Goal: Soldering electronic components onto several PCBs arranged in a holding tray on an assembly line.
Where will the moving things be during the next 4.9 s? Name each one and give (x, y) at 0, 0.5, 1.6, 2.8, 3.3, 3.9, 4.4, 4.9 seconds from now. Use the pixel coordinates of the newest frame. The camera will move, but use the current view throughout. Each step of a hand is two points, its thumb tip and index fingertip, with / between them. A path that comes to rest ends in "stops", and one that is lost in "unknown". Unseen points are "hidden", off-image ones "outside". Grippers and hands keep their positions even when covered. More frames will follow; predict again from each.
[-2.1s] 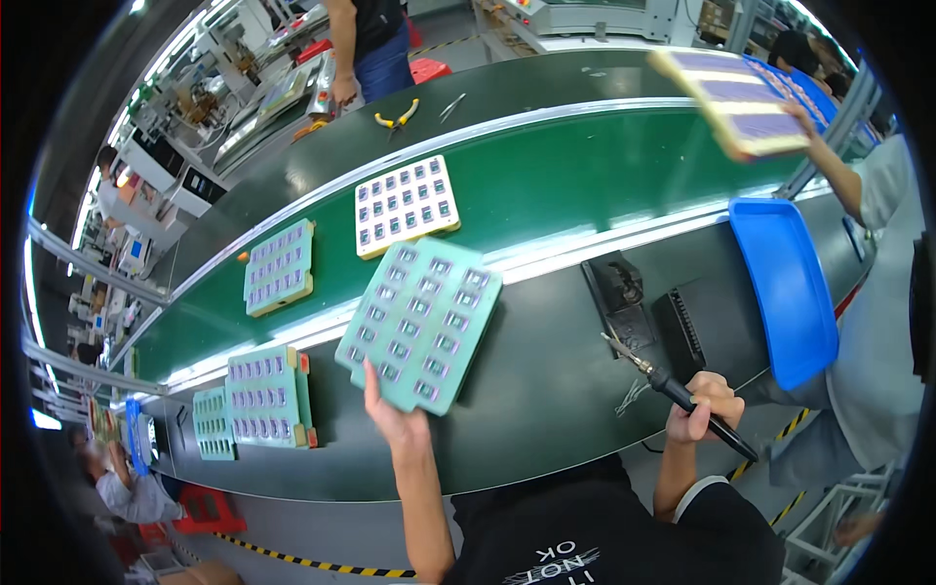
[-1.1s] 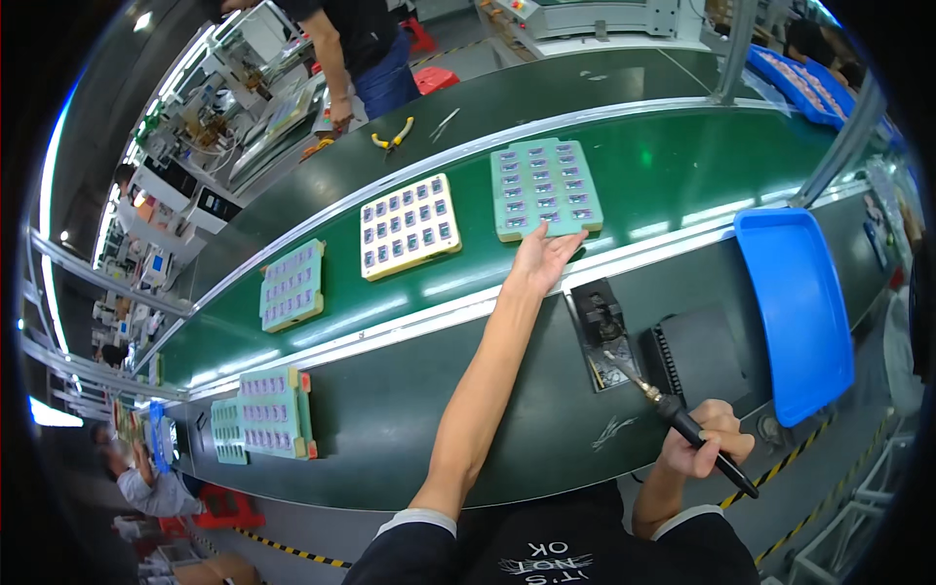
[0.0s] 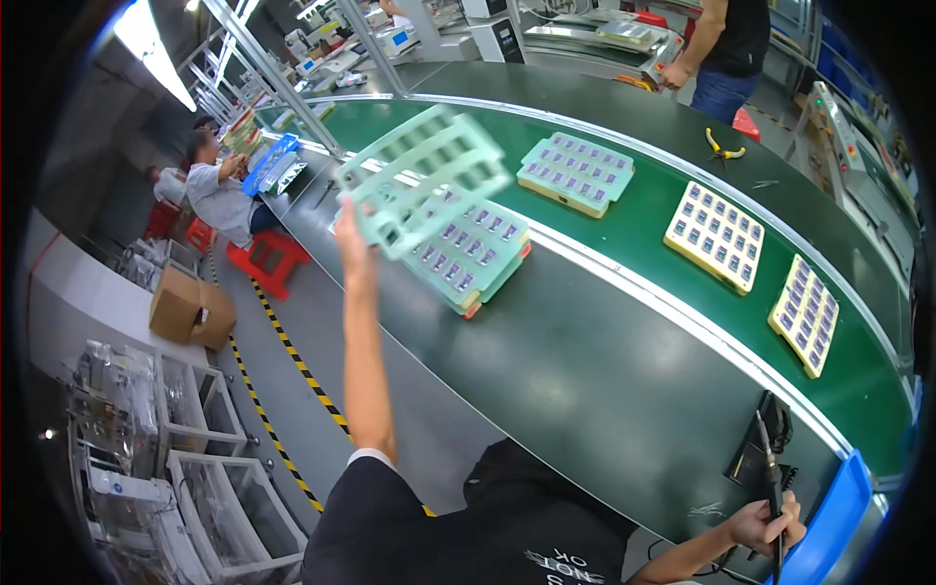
black soldering iron: (772, 480) (782, 467) (766, 467) (775, 469) (747, 450) (728, 440) stops
green slotted cover plate: (421, 178) (336, 212) (362, 217) stops
green-covered tray of PCBs: (471, 249) (471, 249) (468, 243) (604, 388) (602, 385) (600, 380) (609, 379) (611, 381)
left hand: (344, 199)/(366, 208) (296, 229)/(313, 232) (415, 223)/(421, 230) (608, 290)/(612, 306) (595, 326)/(606, 327) (591, 324)/(603, 323) (586, 328)/(604, 324) (581, 327)/(600, 324)
right hand: (790, 513)/(773, 523) (797, 471)/(794, 469) (780, 480)/(777, 482) (791, 498)/(778, 512) (762, 472)/(754, 484) (745, 458)/(737, 472) (741, 462)/(740, 476) (750, 460)/(746, 460)

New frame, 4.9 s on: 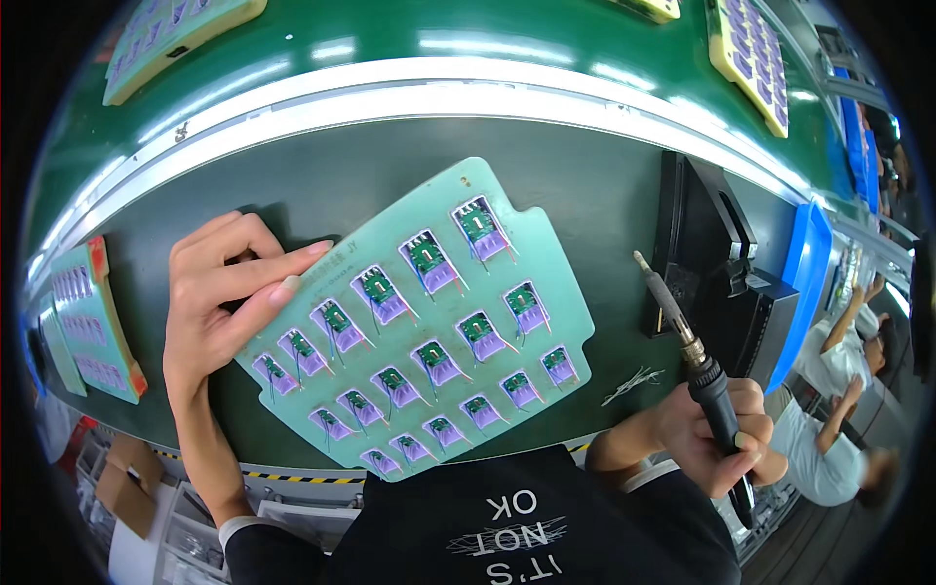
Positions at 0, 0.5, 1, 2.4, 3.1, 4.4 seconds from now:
black soldering iron: (708, 386) (708, 390) (706, 387) (599, 446) (593, 441) (730, 400)
left hand: (287, 288)/(317, 245) (287, 282)/(312, 237) (282, 260)/(305, 220) (278, 248)/(287, 229) (285, 244)/(292, 228) (290, 231)/(290, 214)
right hand: (750, 460)/(742, 442) (746, 472)/(739, 455) (735, 466)/(733, 456) (640, 503)/(656, 488) (634, 499)/(650, 482) (744, 471)/(729, 460)

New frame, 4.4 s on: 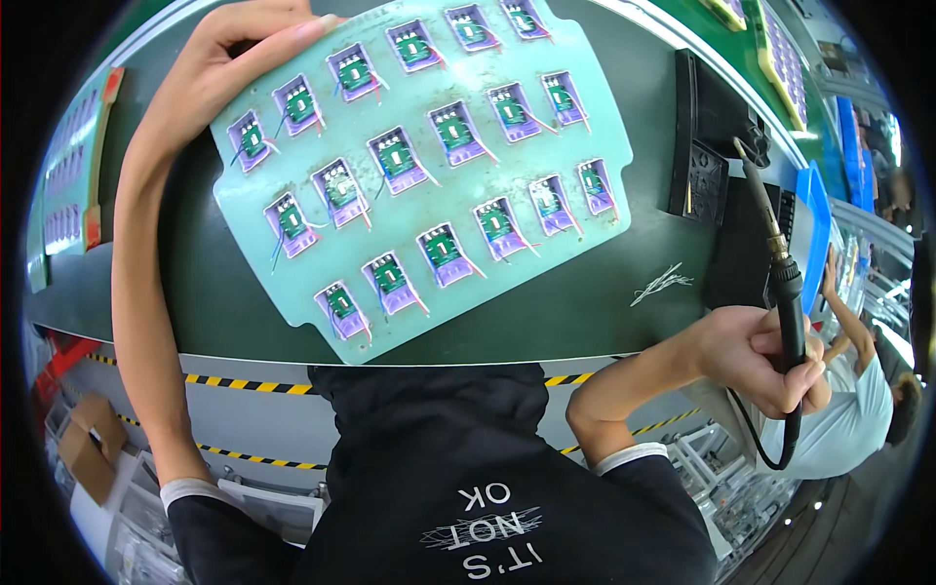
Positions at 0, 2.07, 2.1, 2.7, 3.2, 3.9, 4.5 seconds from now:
black soldering iron: (785, 281) (585, 357) (579, 355) (570, 347) (565, 351) (807, 285) (786, 268)
green-covered tray of PCBs: (421, 161) (397, 175) (397, 176) (395, 178) (394, 178) (391, 170) (381, 143)
left hand: (313, 32)/(311, 41) (244, 134)/(232, 151) (242, 136)/(231, 150) (243, 138)/(248, 128) (241, 138)/(243, 132) (236, 136)/(235, 132) (244, 266)/(226, 222)
right hand: (823, 363)/(798, 363) (671, 461)/(692, 400) (661, 460)/(686, 400) (646, 458)/(673, 393) (649, 452)/(673, 403) (851, 370)/(824, 371) (827, 342)/(802, 343)

